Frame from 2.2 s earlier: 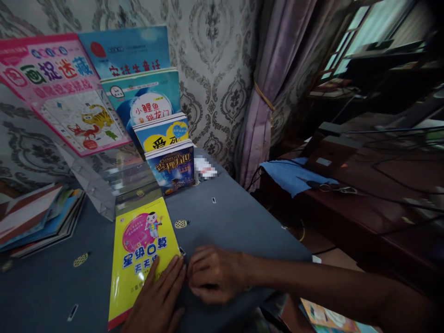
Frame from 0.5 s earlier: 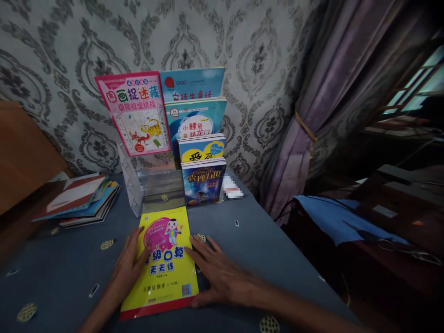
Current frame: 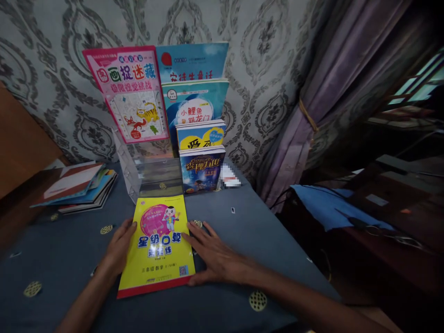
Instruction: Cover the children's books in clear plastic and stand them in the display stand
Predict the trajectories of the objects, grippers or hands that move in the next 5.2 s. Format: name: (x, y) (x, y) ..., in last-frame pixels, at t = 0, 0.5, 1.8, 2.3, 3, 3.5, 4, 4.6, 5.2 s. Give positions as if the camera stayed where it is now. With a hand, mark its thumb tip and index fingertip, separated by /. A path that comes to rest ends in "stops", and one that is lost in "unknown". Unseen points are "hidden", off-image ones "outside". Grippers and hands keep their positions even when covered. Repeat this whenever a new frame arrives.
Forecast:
left hand: (140, 224)/(137, 218) (145, 225)/(143, 219) (162, 221)/(160, 212) (166, 217)/(166, 207) stops
right hand: (187, 288)/(181, 235) (187, 292)/(180, 236) (184, 264)/(180, 229) (171, 220)/(174, 202) (173, 221)/(175, 204) (176, 219)/(176, 203) stops

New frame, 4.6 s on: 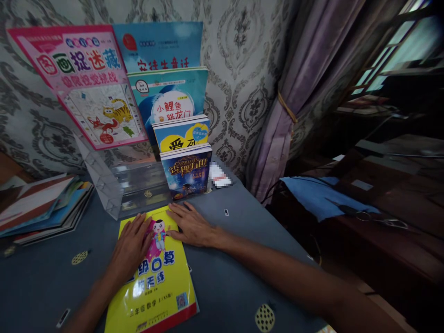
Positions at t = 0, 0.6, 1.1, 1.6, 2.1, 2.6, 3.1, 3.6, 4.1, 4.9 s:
right hand: (166, 234)/(164, 214) (166, 234)/(165, 214) (168, 238)/(166, 218) (171, 248)/(168, 225) (172, 256)/(167, 231) (175, 272)/(168, 242) (181, 305)/(171, 264) (197, 323)/(173, 301) outside outside/(169, 310)

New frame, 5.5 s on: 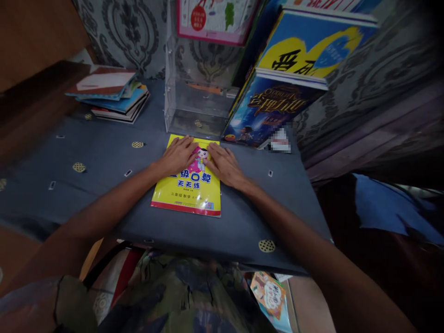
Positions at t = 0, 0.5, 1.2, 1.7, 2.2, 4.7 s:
left hand: (197, 153)/(198, 146) (196, 153)/(198, 145) (194, 151)/(196, 146) (177, 156)/(175, 144) (176, 150)/(174, 152) unknown
right hand: (203, 160)/(204, 149) (204, 159)/(207, 147) (203, 215)/(208, 179) (207, 210)/(207, 184) (213, 202)/(215, 176) unknown

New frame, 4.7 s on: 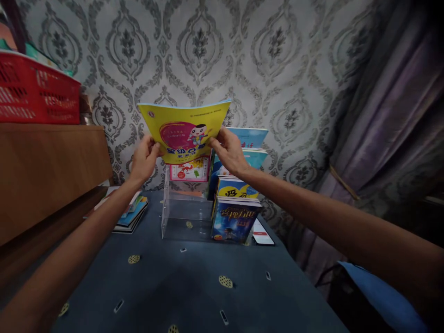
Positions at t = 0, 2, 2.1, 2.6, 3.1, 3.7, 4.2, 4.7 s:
yellow math workbook: (185, 137) (189, 144) (189, 144) (188, 146) (189, 151) (191, 147) (190, 151) (191, 151)
left hand: (161, 143)/(160, 142) (169, 145)/(167, 145) (168, 145)/(167, 146) (168, 150)/(167, 150) (173, 151)/(169, 150) (176, 150)/(174, 144) (175, 153)/(173, 146) (176, 155)/(178, 147)
right hand: (207, 137)/(204, 132) (214, 124)/(212, 112) (215, 124)/(212, 112) (206, 118)/(203, 109) (210, 132)/(204, 129) (208, 130)/(207, 120) (205, 130)/(205, 120) (208, 129)/(208, 128)

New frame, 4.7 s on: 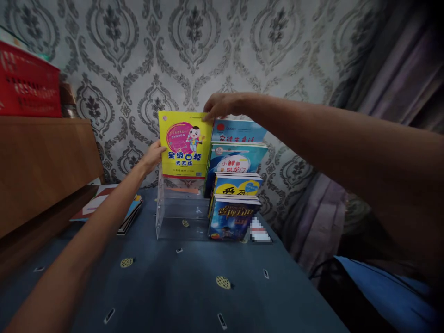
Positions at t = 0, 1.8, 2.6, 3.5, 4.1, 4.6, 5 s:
left hand: (169, 150)/(171, 142) (161, 155)/(154, 148) (151, 228)/(152, 223) (139, 206)/(126, 197) (134, 206)/(120, 204) (132, 207)/(120, 204) (122, 213)/(119, 203)
right hand: (204, 122)/(204, 121) (179, 233)/(175, 240) outside (189, 320)/(184, 305) (189, 320)/(183, 305) (190, 320)/(185, 306) (192, 318)/(184, 306)

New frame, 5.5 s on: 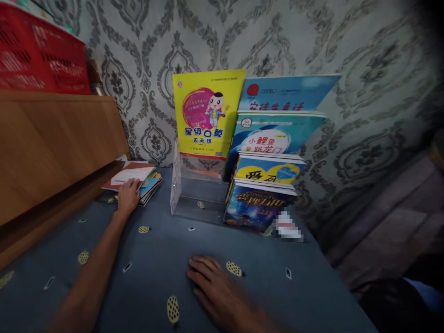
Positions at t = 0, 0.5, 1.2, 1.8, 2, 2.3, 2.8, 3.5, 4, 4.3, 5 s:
reddish-brown and white book: (130, 177) (129, 180) (131, 194) (137, 227) (139, 231) (139, 241) (146, 270) (212, 289) (219, 289) stops
left hand: (138, 189)/(139, 180) (136, 192)/(141, 184) (138, 207)/(144, 201) (159, 254)/(155, 246) (144, 219)/(142, 207) (143, 228)/(142, 213) (152, 252)/(152, 232) (193, 259)/(201, 240) (206, 255)/(211, 243) (207, 244)/(213, 238) (208, 243)/(215, 235)
right hand: (195, 289)/(185, 275) (195, 289)/(185, 276) (193, 289)/(184, 277) (193, 289)/(184, 278) (193, 290)/(184, 279) (193, 289)/(185, 278) (198, 279)/(189, 265) (216, 273)/(208, 259) (221, 270)/(214, 257) (214, 258)/(208, 246) (209, 251)/(205, 237)

